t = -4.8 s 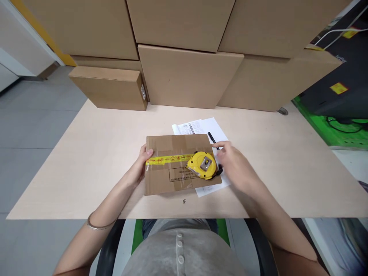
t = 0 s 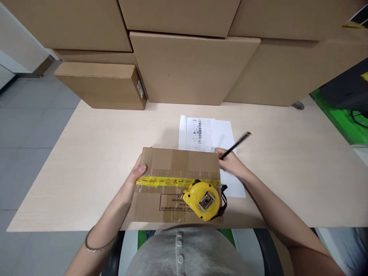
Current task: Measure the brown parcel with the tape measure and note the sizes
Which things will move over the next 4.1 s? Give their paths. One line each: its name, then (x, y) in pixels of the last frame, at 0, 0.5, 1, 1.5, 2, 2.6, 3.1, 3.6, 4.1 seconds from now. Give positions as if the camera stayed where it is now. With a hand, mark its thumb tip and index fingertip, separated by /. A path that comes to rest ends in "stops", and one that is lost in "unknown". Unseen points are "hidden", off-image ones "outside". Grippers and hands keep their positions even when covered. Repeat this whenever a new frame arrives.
brown SF Express parcel: (178, 184) (181, 182) (175, 181) (168, 187) (177, 181) (181, 179) stops
yellow tape measure: (203, 200) (203, 200) (198, 195) (138, 173) (247, 174) (240, 170) (212, 167) (188, 167) (243, 169)
black pen: (235, 146) (207, 140) stops
left hand: (148, 162)/(154, 152) (152, 163)/(157, 151) (153, 160)/(160, 148) (132, 152)/(160, 152) (149, 169)/(160, 153) (149, 167)/(159, 153) (149, 167)/(160, 152) (138, 151)/(154, 140) (138, 150)/(161, 155)
right hand: (209, 157)/(218, 162) (219, 151)/(223, 156) (194, 202)/(193, 175) (145, 178)/(130, 165) (247, 181)/(239, 161) (241, 176)/(234, 157) (210, 178)/(207, 162) (186, 178)/(189, 158) (246, 160)/(231, 163)

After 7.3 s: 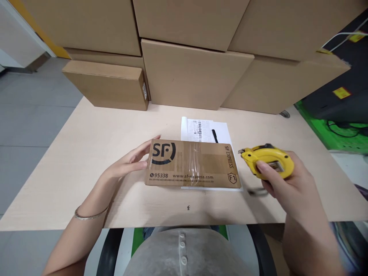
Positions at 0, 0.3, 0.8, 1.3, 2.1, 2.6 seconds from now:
brown SF Express parcel: (193, 163) (195, 167) (196, 177) (189, 179) stops
yellow tape measure: (268, 163) (262, 143) (207, 122) (180, 137) (226, 137) (201, 138)
left hand: (146, 166)/(157, 138) (159, 199)/(168, 145) (185, 256)/(176, 176) (152, 127)/(176, 129) (171, 140)/(173, 136) (167, 138)/(176, 132)
right hand: (250, 163)/(256, 159) (251, 140)/(250, 144) (198, 121)/(202, 121) (176, 150)/(167, 128) (219, 149)/(216, 130) (194, 149)/(194, 136)

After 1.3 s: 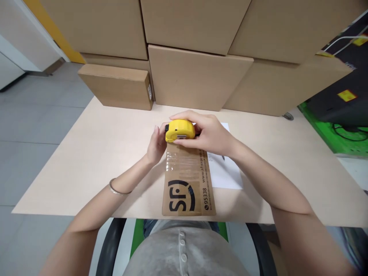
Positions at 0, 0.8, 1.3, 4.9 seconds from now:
yellow tape measure: (181, 131) (222, 132) (199, 133) (202, 169)
black pen: (223, 156) (223, 156) (223, 156) (237, 152)
left hand: (155, 122)/(178, 125) (172, 134)/(175, 132) (169, 133)/(177, 129) unknown
right hand: (176, 142)/(169, 123) (217, 144)/(215, 127) (193, 143)/(194, 131) (210, 159)/(221, 162)

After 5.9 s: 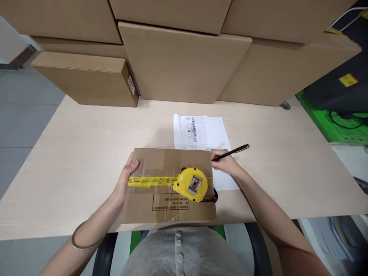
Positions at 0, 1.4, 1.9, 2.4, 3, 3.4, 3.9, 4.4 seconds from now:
brown SF Express parcel: hidden (172, 182) (171, 182) (167, 186) (160, 192) (162, 186) (165, 191) (167, 183)
yellow tape measure: (191, 185) (191, 185) (191, 185) (188, 179) (134, 178) (188, 170) (137, 175) (220, 169)
black pen: (231, 153) (231, 152) (213, 145) (208, 143) stops
right hand: (204, 161)/(215, 162) (204, 161)/(215, 162) (208, 154)/(222, 165) (188, 187)/(190, 164) (137, 185)/(127, 168) (188, 176)/(187, 156) (142, 181)/(124, 171) (220, 175)/(214, 157)

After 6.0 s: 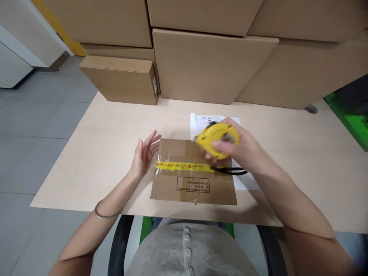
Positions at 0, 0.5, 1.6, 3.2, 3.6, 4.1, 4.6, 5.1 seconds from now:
brown SF Express parcel: (193, 170) (196, 174) (204, 174) (202, 168) (203, 162) (204, 168) (201, 171) (201, 170)
yellow tape measure: (217, 140) (263, 163) (162, 153) (192, 155) (289, 181) (231, 124) (192, 131) (246, 135)
left hand: (139, 140)/(158, 133) (149, 141)/(168, 137) (151, 147)/(161, 149) unknown
right hand: (206, 144)/(209, 136) (263, 158)/(252, 158) (161, 166)/(144, 150) (187, 173)/(185, 153) (283, 184)/(276, 181) (228, 123)/(224, 125) (187, 141)/(176, 124) (241, 146)/(239, 126)

